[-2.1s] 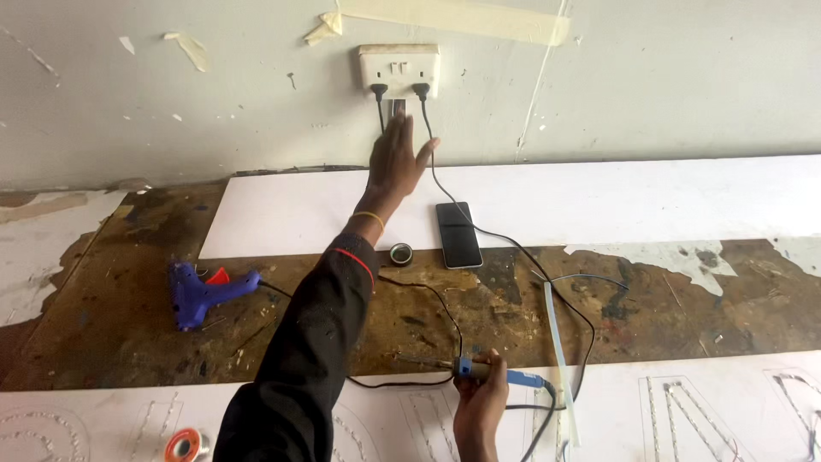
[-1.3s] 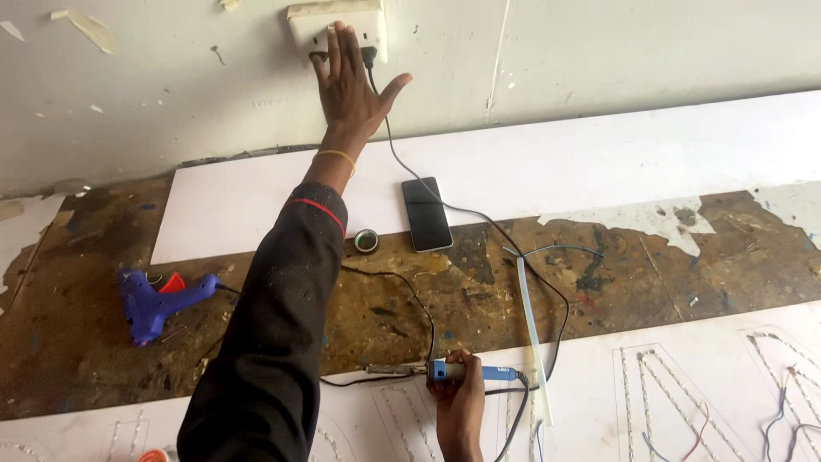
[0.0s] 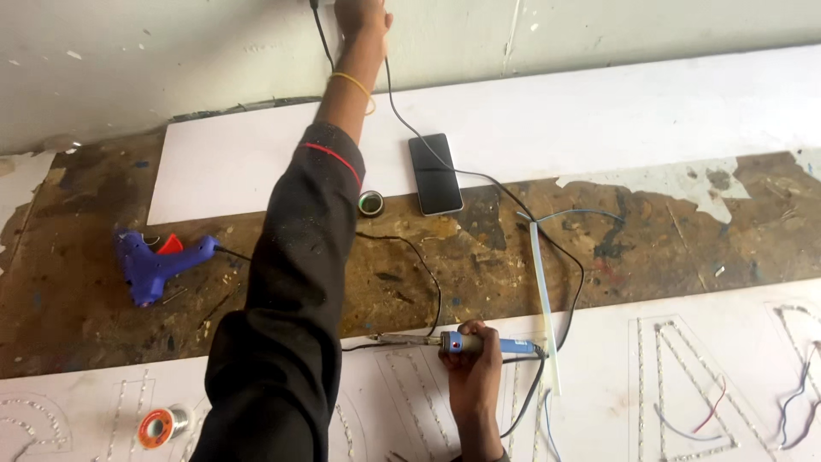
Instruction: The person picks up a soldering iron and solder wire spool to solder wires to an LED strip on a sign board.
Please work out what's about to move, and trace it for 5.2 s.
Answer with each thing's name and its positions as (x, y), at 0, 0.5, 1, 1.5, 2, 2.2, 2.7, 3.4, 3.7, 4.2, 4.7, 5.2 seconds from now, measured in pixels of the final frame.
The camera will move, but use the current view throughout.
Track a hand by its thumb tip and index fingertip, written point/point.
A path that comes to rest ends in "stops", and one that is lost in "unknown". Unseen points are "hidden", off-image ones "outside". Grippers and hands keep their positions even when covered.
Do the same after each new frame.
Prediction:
blue soldering iron: (462, 343) (457, 339) (459, 336) (460, 337) (464, 330) (484, 337) (443, 344) (329, 398) (314, 408) (309, 411) (296, 425) (282, 439)
left hand: (369, 6)/(374, 3) outside/(388, 11) outside outside/(392, 11) (437, 97)/(425, 85) (418, 199)/(406, 188) (235, 453)/(239, 433) outside outside outside outside outside
right hand: (473, 329)/(468, 336) (470, 324)/(462, 332) (469, 320)/(464, 331) (470, 321)/(466, 331) (474, 312)/(473, 318) (503, 318)/(500, 323) (446, 317)/(443, 331) (340, 366)/(325, 388) (315, 376)/(311, 395) (312, 381)/(307, 398) (297, 397)/(292, 411) (277, 409)/(274, 427)

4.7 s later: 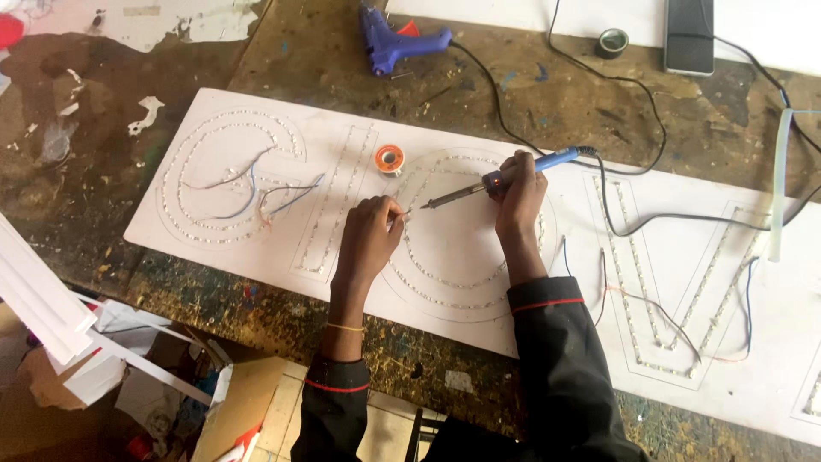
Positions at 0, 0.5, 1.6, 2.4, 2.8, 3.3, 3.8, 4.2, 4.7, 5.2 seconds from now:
blue soldering iron: (502, 178) (486, 185) (475, 188) stops
thin red wire: (399, 214) (379, 189) (387, 192) (368, 176) (344, 175) (380, 215) (400, 230) (401, 243) stops
left hand: (402, 219)/(399, 218) (375, 190)/(376, 186) (387, 192)/(387, 190) (367, 181)/(368, 176) (339, 178)/(339, 172) (392, 212)/(387, 212) (403, 238)/(398, 237) (403, 251)/(398, 251) (400, 254)/(398, 253) (402, 256)/(401, 258)
right hand: (517, 150)/(500, 168) (496, 155)/(481, 175) (480, 159)/(468, 175) (483, 158)/(472, 175) (476, 160)/(464, 177) (478, 162)/(465, 180) (482, 157)/(468, 177) stops

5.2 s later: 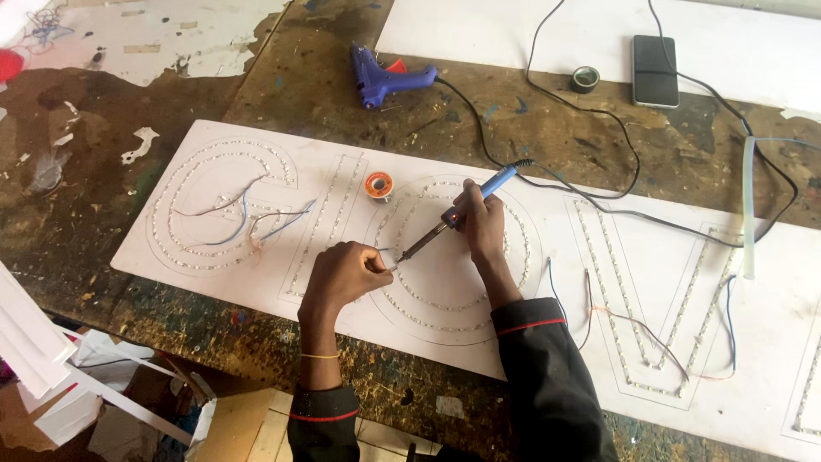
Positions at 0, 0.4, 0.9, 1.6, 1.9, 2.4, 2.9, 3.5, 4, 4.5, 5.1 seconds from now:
thin red wire: (387, 268) (384, 261) (384, 263) (387, 266) (386, 264) (387, 265) (370, 243) (370, 244) (371, 248) (372, 249) (375, 283)
left hand: (387, 279)/(387, 280) (381, 270)/(377, 271) (385, 273)/(377, 277) (386, 276)/(380, 280) (386, 274)/(380, 278) (388, 274)/(381, 277) (377, 241)/(372, 246) (377, 241)/(371, 247) (382, 252)/(376, 256) stops

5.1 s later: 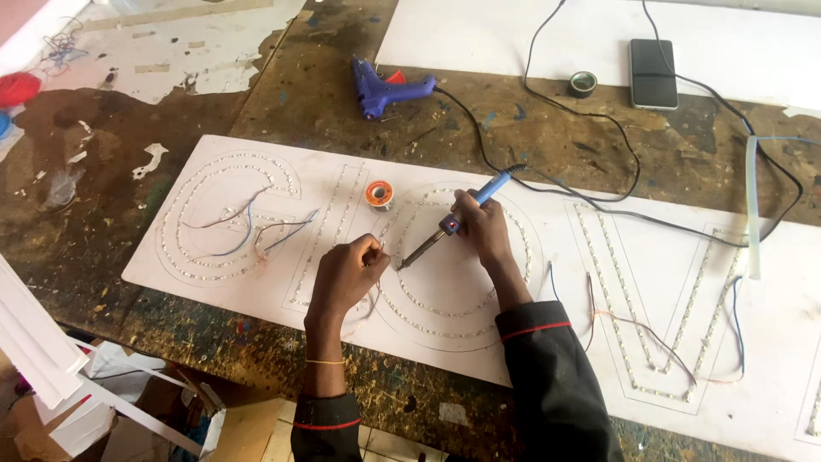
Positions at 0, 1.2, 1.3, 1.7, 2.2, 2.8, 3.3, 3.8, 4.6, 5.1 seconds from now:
blue soldering iron: (455, 221) (457, 219) (457, 220) (460, 217) (595, 208) (648, 223) (649, 223) (628, 210) (465, 191) (459, 203)
thin red wire: (377, 290) (393, 289) (393, 290) (392, 288) (427, 250) (402, 267) (402, 267) (414, 253) (397, 289) (399, 290)
pair of blue and red wires: (572, 296) (572, 296) (572, 296) (572, 296) (572, 296) (593, 304) (568, 297) (548, 287) stops
left hand: (385, 260)/(379, 265) (396, 290)/(394, 298) (395, 291)/(394, 300) (395, 293)/(393, 299) (429, 253)/(431, 250) (570, 305)/(582, 289) (530, 281)/(535, 277) (427, 251)/(416, 240) (395, 292)/(394, 294) (396, 297)/(395, 296)
right hand: (456, 193)/(451, 213) (454, 193)/(453, 210) (455, 193)/(453, 211) (464, 189)/(458, 207) (615, 167)/(599, 190) (676, 202)/(656, 215) (677, 202)/(658, 214) (670, 186)/(641, 199) (476, 156)/(464, 179) (456, 175)/(450, 194)

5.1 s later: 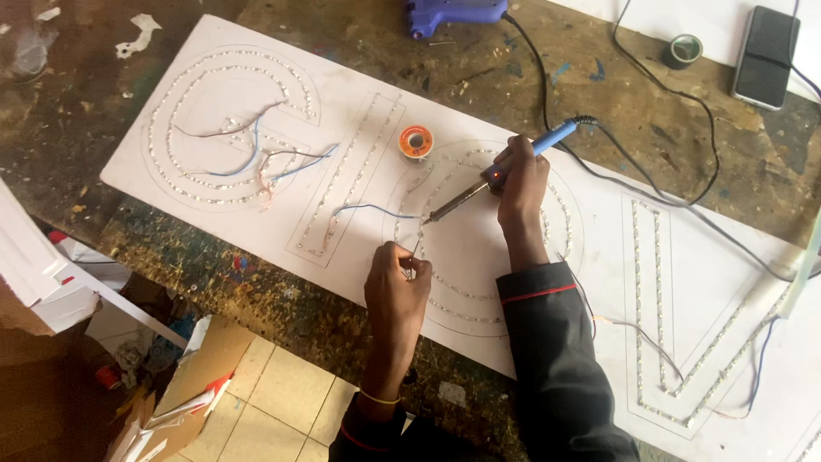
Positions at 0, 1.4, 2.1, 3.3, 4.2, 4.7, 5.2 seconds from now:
blue soldering iron: (502, 172) (487, 173) stops
right hand: (508, 138)/(494, 158) (492, 142)/(477, 162) stops

